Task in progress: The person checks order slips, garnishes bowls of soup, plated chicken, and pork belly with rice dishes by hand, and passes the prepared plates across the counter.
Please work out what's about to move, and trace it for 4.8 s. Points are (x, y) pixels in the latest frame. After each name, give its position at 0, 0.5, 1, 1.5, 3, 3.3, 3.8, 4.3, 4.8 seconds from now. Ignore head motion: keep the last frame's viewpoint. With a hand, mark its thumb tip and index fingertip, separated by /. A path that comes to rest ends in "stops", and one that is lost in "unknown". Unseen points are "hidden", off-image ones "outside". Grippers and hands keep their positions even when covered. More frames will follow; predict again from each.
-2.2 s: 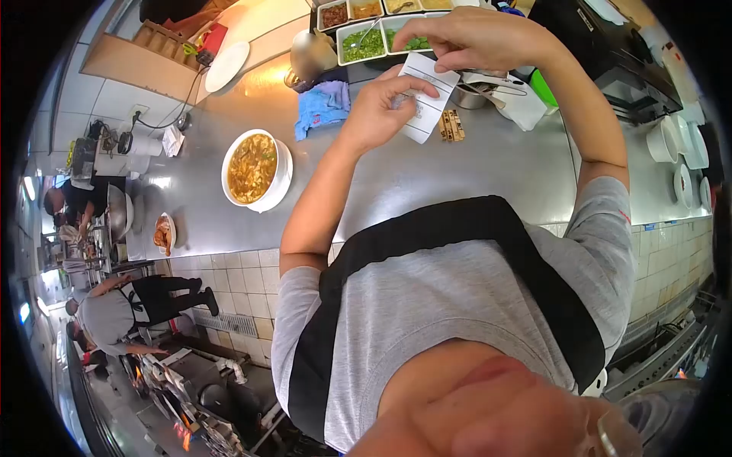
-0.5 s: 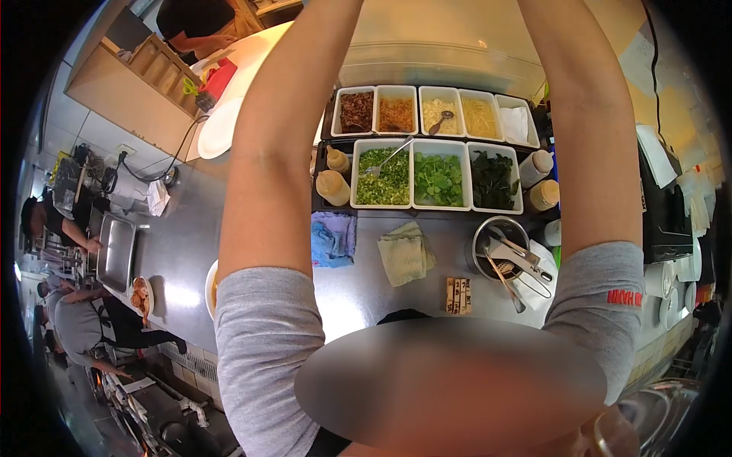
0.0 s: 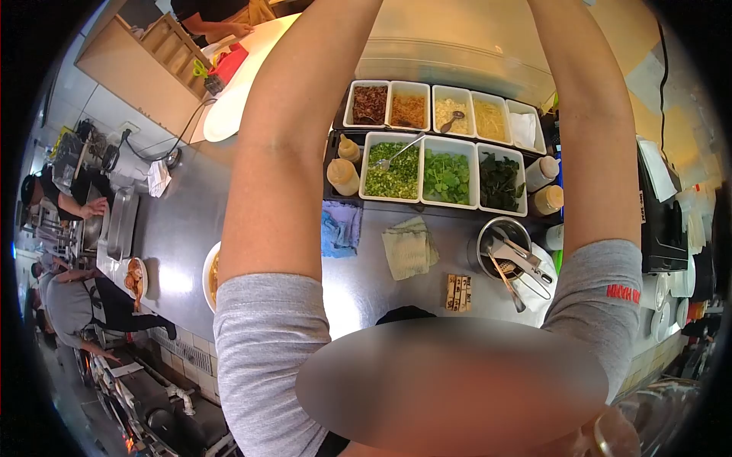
white paper order slip: hidden (341, 28) (246, 335) (190, 340) (159, 172) (161, 183) stops
square white dish of chicken: (136, 279) (136, 279) (136, 279) (136, 279) (136, 279) (136, 279) (136, 277) (143, 265) (162, 277)

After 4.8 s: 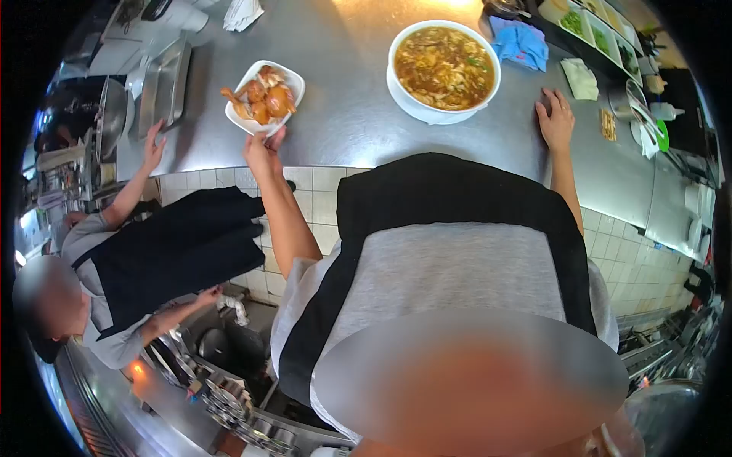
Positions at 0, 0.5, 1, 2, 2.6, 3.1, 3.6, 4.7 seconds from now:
square white dish of chicken: (265, 97) (525, 115) (570, 132) (568, 123) (561, 125) stops
left hand: (265, 131)/(263, 121) (497, 136)/(505, 117) (554, 120)/(552, 111) (571, 147)/(577, 117) (540, 80)/(532, 64) (547, 106)/(535, 110) (493, 140)/(490, 129) (450, 158)/(451, 153)
right hand: (542, 103)/(549, 91) (585, 85)/(581, 63) (603, 122)/(600, 116) (601, 111)/(596, 104) (602, 100)/(597, 91) (604, 56)/(602, 52) (572, 10)/(565, 3) outside

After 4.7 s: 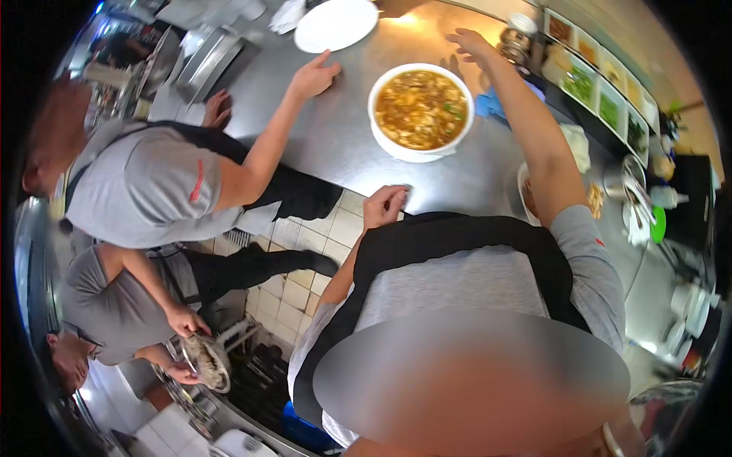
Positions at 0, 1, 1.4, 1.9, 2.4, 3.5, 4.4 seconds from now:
empty white oval plate: (336, 24) (341, 6) (591, 131) (647, 324) (660, 319) (656, 306) (656, 306)
brown sauce squeeze bottle with yellow cap: (662, 161) (662, 161) (662, 161) (662, 161) (662, 161) hidden (576, 213)
left hand: (401, 192)/(405, 188) (309, 6)/(297, 1) (562, 95)/(547, 54) (598, 215)/(602, 195) (517, 221)/(517, 210) (444, 190)/(449, 182) (493, 195)/(498, 188)
right hand: (445, 37)/(457, 32) (572, 184)/(570, 161) (634, 227)/(651, 194) (635, 346)/(633, 347) (647, 334)/(644, 333) (596, 138)/(608, 112) (589, 245)/(597, 220)

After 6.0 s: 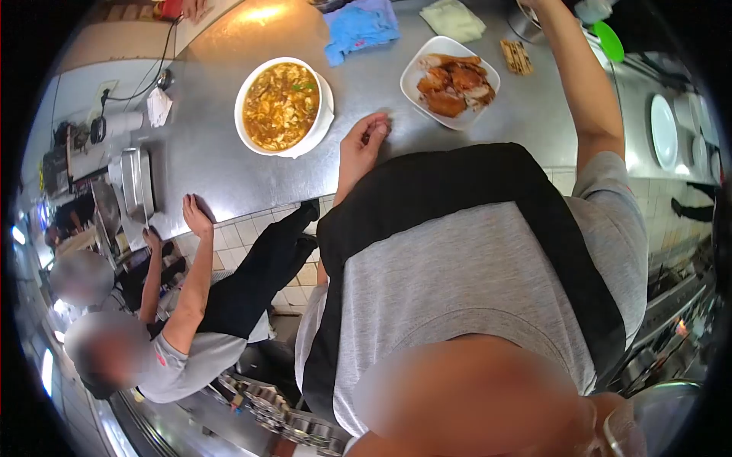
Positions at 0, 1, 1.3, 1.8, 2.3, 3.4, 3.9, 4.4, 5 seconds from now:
dark sauce squeeze bottle with white cap: hidden (515, 85) (520, 77) hidden hidden hidden outside stops
left hand: (384, 127)/(385, 118) (387, 127)/(389, 118) (385, 123)/(388, 113) (368, 139)/(370, 129) stops
right hand: outside (531, 93)/(513, 69) (526, 94)/(511, 63) outside outside outside outside unknown

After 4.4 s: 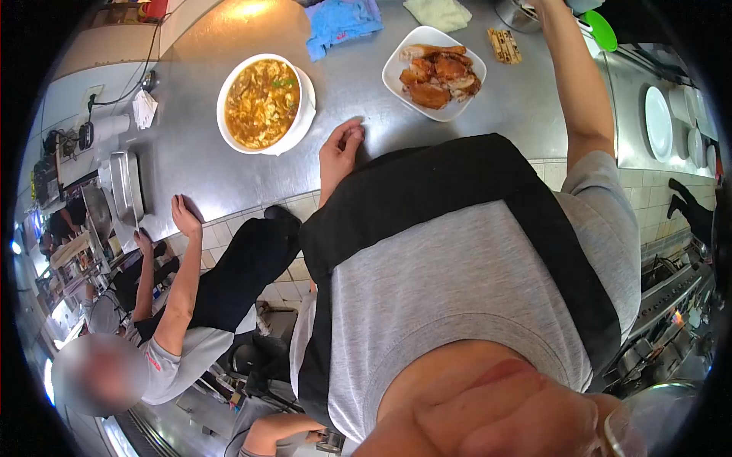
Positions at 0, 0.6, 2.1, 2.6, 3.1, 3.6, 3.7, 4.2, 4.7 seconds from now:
green cilantro sprig: hidden hidden hidden hidden hidden hidden (463, 4) (449, 62) (449, 65)

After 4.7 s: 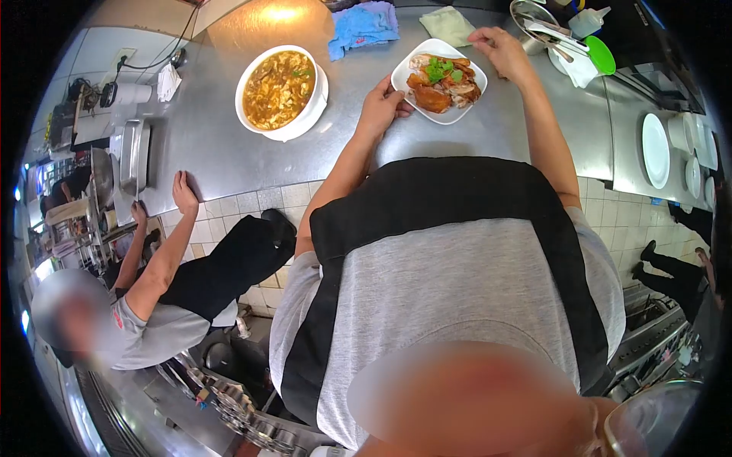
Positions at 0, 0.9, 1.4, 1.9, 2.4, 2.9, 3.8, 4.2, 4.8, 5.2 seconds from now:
square white dish of chicken: (439, 81) (449, 83) (449, 83) (449, 83) (440, 81) (440, 82) (423, 85) (303, 0) outside outside
green cilantro sprig: (436, 70) (438, 73) (437, 65) (437, 70) (437, 70) (437, 70) (437, 70) outside outside outside
green cilantro sprig: (453, 74) (449, 74) (468, 83) (452, 66) (461, 70) (461, 70) (461, 70) outside outside outside
left hand: (403, 92)/(401, 77) (424, 80)/(431, 66) (439, 83)/(447, 73) (408, 82)/(399, 65) (404, 99)/(395, 83) (374, 144)/(379, 134) (231, 146)/(229, 139) stops
right hand: (477, 44)/(475, 39) (457, 71)/(455, 67) (473, 73)/(471, 73) (454, 54)/(453, 54) (455, 26)/(449, 25) (489, 52)/(486, 56) (464, 104)/(459, 97) outside/(343, 5) outside outside

